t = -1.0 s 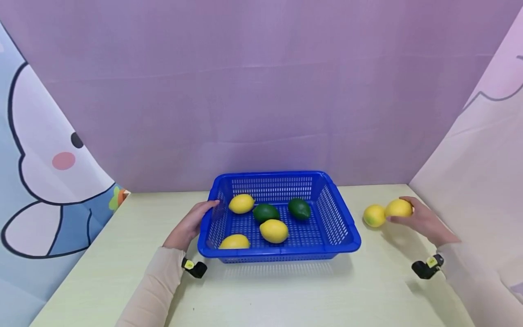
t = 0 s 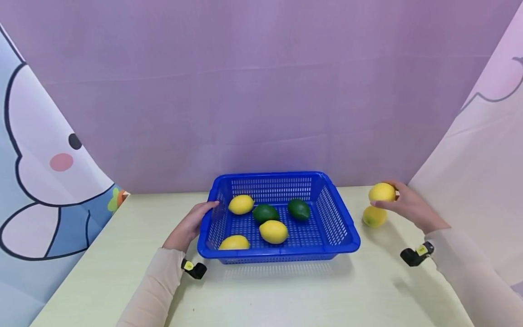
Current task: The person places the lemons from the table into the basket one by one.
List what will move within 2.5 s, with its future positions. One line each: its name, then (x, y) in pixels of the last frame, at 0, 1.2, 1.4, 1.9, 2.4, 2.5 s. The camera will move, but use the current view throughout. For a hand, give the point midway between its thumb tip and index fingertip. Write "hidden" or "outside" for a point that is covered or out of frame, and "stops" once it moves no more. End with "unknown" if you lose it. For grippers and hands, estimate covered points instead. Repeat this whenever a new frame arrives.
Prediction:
yellow lemon: (382, 194) (335, 174) (327, 172) (305, 177) (293, 185) hidden
right hand: (376, 192) (330, 171) (322, 170) (300, 176) (288, 187) unknown

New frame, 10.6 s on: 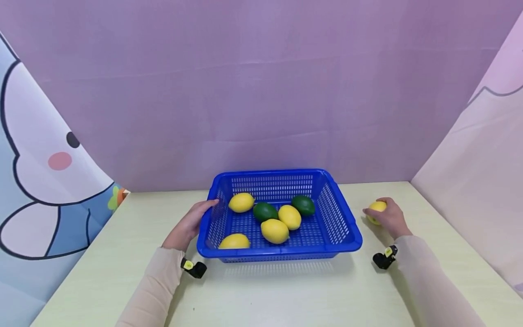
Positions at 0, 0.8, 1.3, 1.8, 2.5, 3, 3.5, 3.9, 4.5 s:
yellow lemon with green tip: (377, 213) (379, 198) (373, 189) (357, 187) (332, 194) (320, 207) (311, 219) (313, 226) (315, 236)
right hand: (371, 205) (371, 190) (364, 181) (347, 180) (320, 191) (307, 205) (299, 220) (300, 226) (305, 240)

